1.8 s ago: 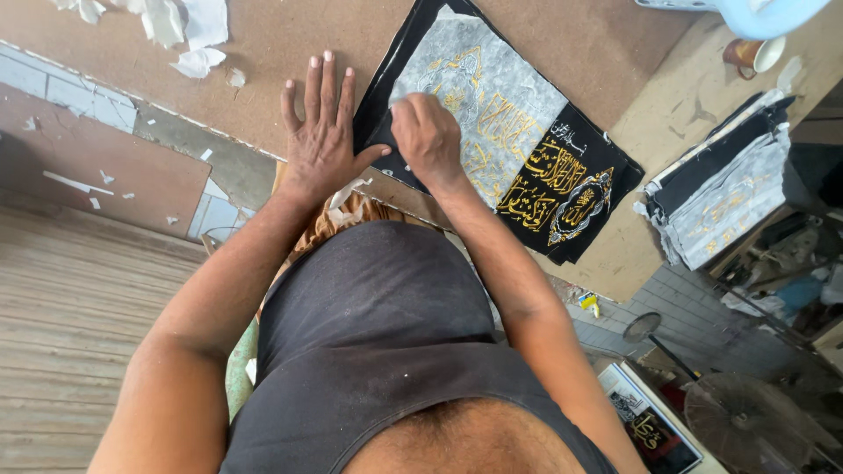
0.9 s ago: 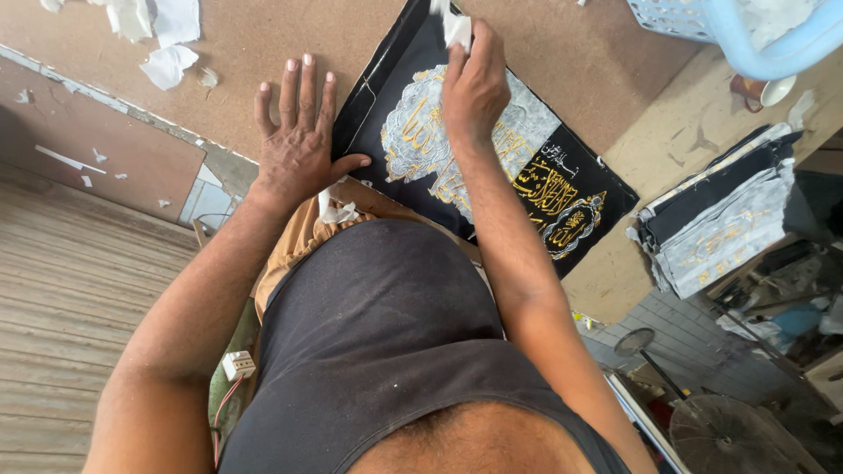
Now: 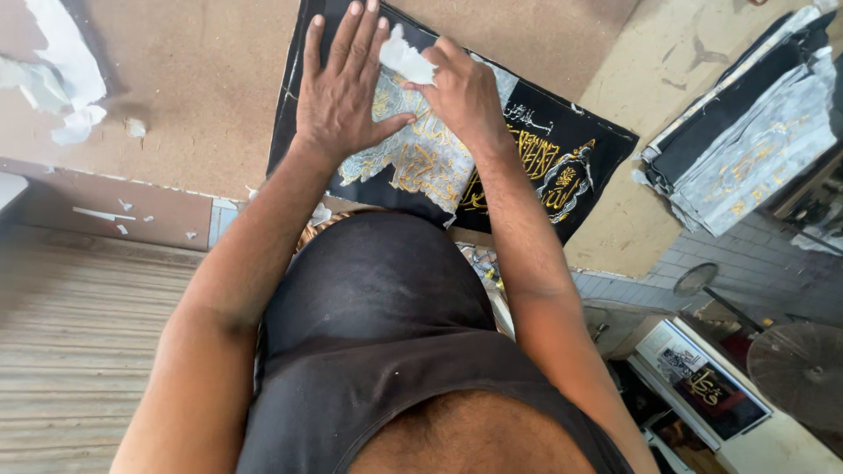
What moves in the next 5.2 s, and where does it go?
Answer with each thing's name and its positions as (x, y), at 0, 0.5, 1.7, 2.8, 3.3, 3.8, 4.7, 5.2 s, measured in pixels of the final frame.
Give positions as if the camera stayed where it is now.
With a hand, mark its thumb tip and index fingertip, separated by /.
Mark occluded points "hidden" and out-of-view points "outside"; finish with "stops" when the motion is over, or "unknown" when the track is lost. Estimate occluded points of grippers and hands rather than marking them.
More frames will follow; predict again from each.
stack of black cloth panels with gold embroidery and white backing: (445, 132) (446, 130) (444, 132) (435, 135) (431, 137) (445, 142) (480, 148) (489, 142)
large torn wad of white backing paper: (406, 58) (491, 100) (473, 113) (468, 122) (646, 81) hidden hidden hidden
left hand: (413, 119)/(376, 24) (417, 119)/(377, 23) (411, 122)/(372, 28) (410, 127)/(374, 31) (408, 125)/(371, 31) (393, 164)/(387, 101) (445, 181)/(467, 145) (457, 185)/(478, 146)
right hand: (418, 82)/(433, 64) (512, 101)/(523, 73) (498, 98)/(496, 94) (492, 104)/(497, 99) (653, 96)/(677, 68) unknown

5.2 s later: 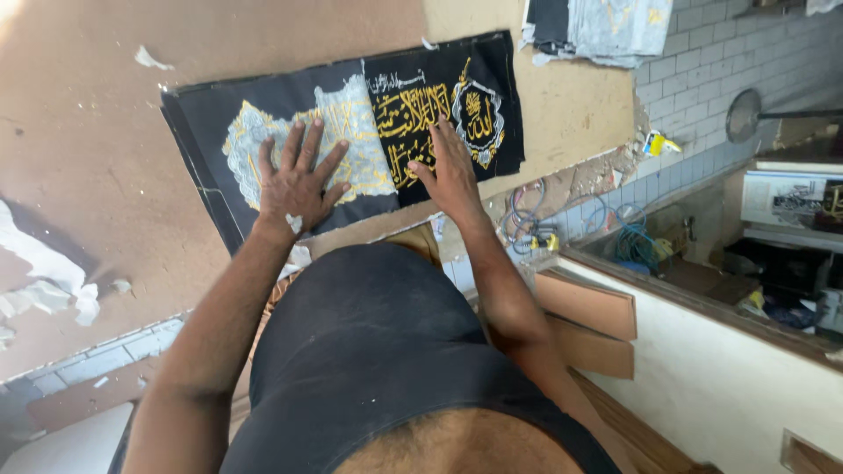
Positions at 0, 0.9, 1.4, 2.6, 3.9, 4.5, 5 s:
stack of black cloth panels with gold embroidery and white backing: (353, 134) (333, 148) (199, 199) (155, 224) (250, 183) stops
small white paper scrap: hidden (246, 368) (128, 300) hidden hidden hidden hidden
left hand: (348, 184)/(344, 143) (208, 366)/(182, 393) (98, 290)/(91, 267) outside (238, 282)/(228, 278) (245, 269)/(238, 272) (236, 272)/(222, 267)
right hand: (416, 162)/(438, 124) (463, 133)/(477, 130) (265, 209)/(264, 183) (293, 234)/(251, 229) (260, 252)/(257, 249) (247, 251)/(239, 248) (246, 234)/(251, 225)

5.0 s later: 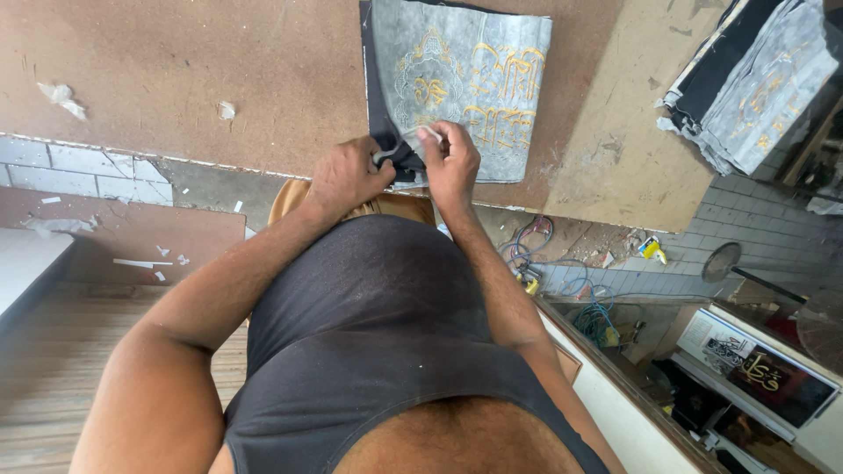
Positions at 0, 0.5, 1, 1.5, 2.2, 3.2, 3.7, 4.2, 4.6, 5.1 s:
stack of black cloth panels with gold embroidery and white backing: (456, 95) (451, 91) (454, 97) (462, 92) (471, 90) (454, 88) (455, 87) (452, 86) (448, 86) (431, 75)
torn piece of white backing paper: hidden hidden hidden (510, 151) (563, 131) (483, 108) (483, 108) (483, 108) (475, 105) (514, 77)
torn strip of white backing paper: hidden hidden hidden hidden hidden (531, 142) (533, 154) (595, 149) hidden hidden
left hand: (387, 166)/(372, 156) (403, 170)/(392, 106) (408, 166)/(417, 105) (424, 169)/(446, 112) (460, 150)/(482, 103) (471, 149)/(466, 89) (472, 148)/(466, 89) (474, 160)/(468, 86) (476, 158)/(462, 78) (417, 154)/(404, 134)
right hand: (422, 137)/(432, 131) (425, 152)/(423, 140) (447, 153)/(456, 146) (515, 137)/(524, 132) (554, 135)/(560, 134) (529, 139)/(533, 141) (525, 158)/(535, 148) (598, 136)/(598, 139) (483, 104)/(492, 96) (530, 72)/(518, 52)

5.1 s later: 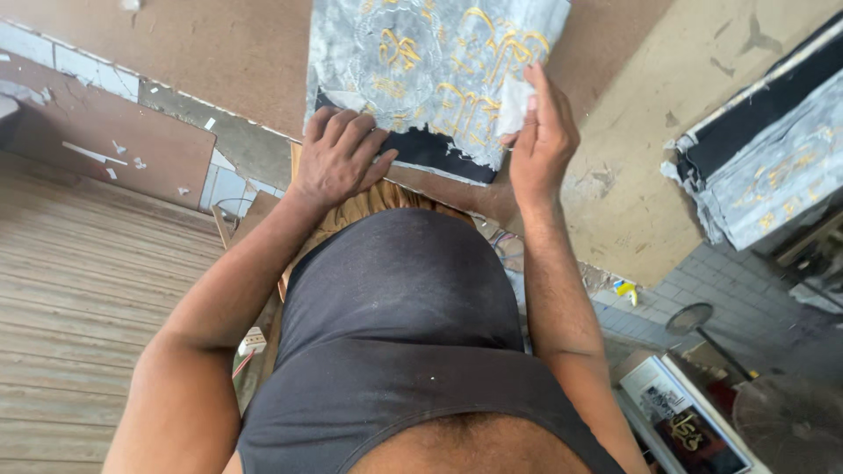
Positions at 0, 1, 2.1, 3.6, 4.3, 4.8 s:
stack of black cloth panels with gold embroidery and white backing: (428, 72) (423, 74) (412, 74) (388, 67) (402, 71) (396, 70)
torn piece of white backing paper: (514, 105) (353, 55) hidden hidden hidden hidden
crumpled wad of white backing paper: hidden hidden hidden (322, 91) (329, 110) (361, 16)
left hand: (391, 152)/(382, 128) (360, 139)/(345, 128) (355, 142)/(342, 132) (346, 139)/(254, 80) (343, 131)/(263, 75) (351, 129)/(261, 74)
right hand: (531, 105)/(526, 80) (345, 53)/(363, 38) unknown

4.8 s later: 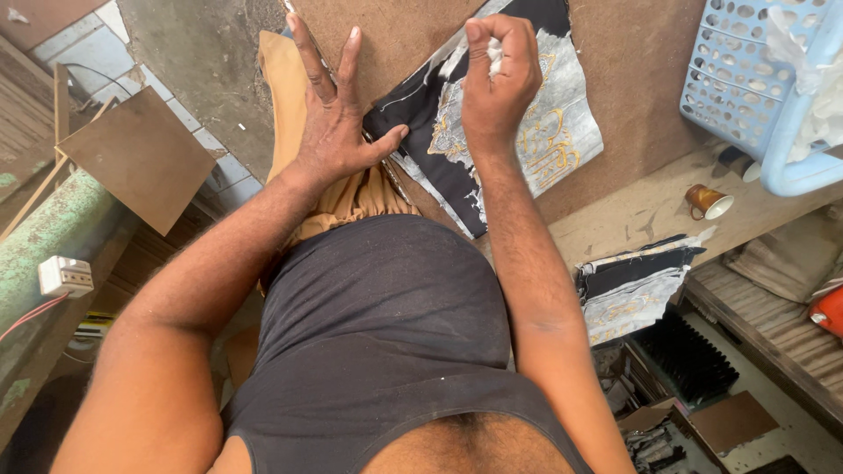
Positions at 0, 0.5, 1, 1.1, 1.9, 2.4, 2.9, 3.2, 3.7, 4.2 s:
stack of black cloth panels with gold embroidery and white backing: (487, 112) (489, 104) (490, 109) (484, 104) (493, 110) (513, 125) (508, 129) (502, 129) stops
crumpled wad of white backing paper: (494, 55) (459, 77) (603, 5) (600, 4) (656, 33) (519, 82) (570, 133) (524, 111) (581, 184) (567, 166)
left hand: (401, 134)/(350, 45) (382, 103)/(343, 40) (384, 112)/(345, 46) (380, 113)/(337, 46) (415, 131)/(408, 94) (494, 128)/(515, 18) (500, 135)/(528, 38) (510, 145)/(531, 47) (514, 148)/(533, 51) (519, 147)/(529, 51)
right hand: (469, 29)/(471, 39) (434, 53)/(450, 45) outside outside (639, 7)/(648, 16) (520, 64)/(533, 68) (562, 107)/(587, 96) (512, 98)/(531, 104) (590, 161)/(591, 167) (584, 167)/(578, 171)

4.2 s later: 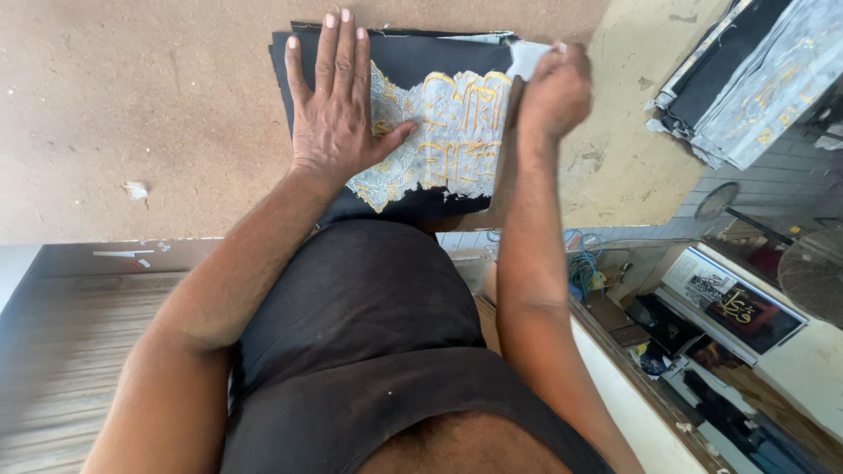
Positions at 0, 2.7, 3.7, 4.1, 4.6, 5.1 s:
stack of black cloth panels with gold embroidery and white backing: (395, 125) (407, 129) (409, 129) (417, 132) (462, 129) (479, 134)
left hand: (421, 122)/(359, 30) (422, 126)/(377, 24) (287, 228)/(266, 207) (318, 235)/(309, 220) (357, 212)/(355, 186) (351, 208)/(350, 180)

